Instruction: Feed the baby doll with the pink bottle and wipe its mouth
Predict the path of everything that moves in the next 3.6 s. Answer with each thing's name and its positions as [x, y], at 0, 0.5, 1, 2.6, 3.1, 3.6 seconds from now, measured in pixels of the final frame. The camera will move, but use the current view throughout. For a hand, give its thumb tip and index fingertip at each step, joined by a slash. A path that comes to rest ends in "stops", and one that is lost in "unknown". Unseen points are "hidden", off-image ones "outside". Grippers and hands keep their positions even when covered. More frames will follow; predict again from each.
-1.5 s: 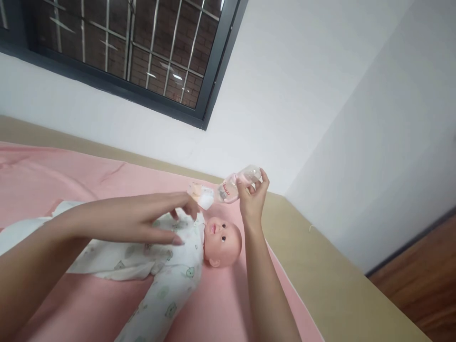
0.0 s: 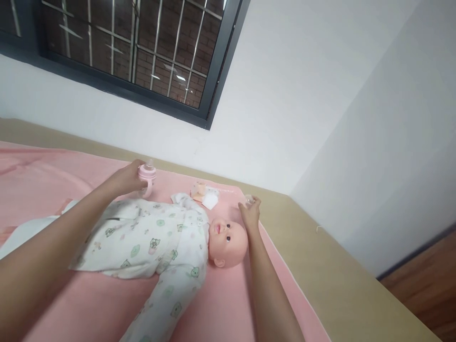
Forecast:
clear bottle cap: [248, 201] hidden hidden [246, 218] stops
baby doll in white pajamas: [153, 241] [153, 241] [153, 241] [163, 251] [156, 247] [153, 244]

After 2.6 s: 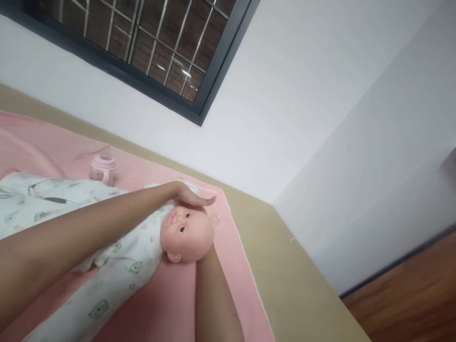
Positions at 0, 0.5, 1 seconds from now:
left hand: [218, 209]/[207, 232] [216, 204]/[209, 228] [177, 171]/[179, 166]

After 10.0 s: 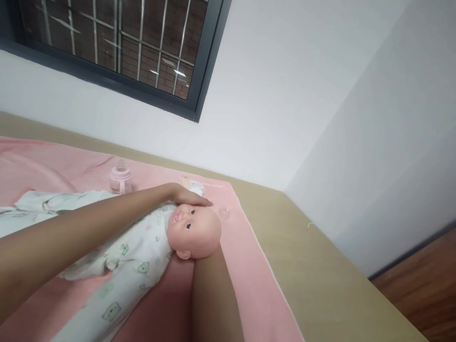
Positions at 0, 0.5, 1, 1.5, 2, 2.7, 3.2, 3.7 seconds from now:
white tissue: [197, 189] [197, 189] [194, 194] [187, 189] [191, 184] [175, 196] [171, 218] [174, 221]

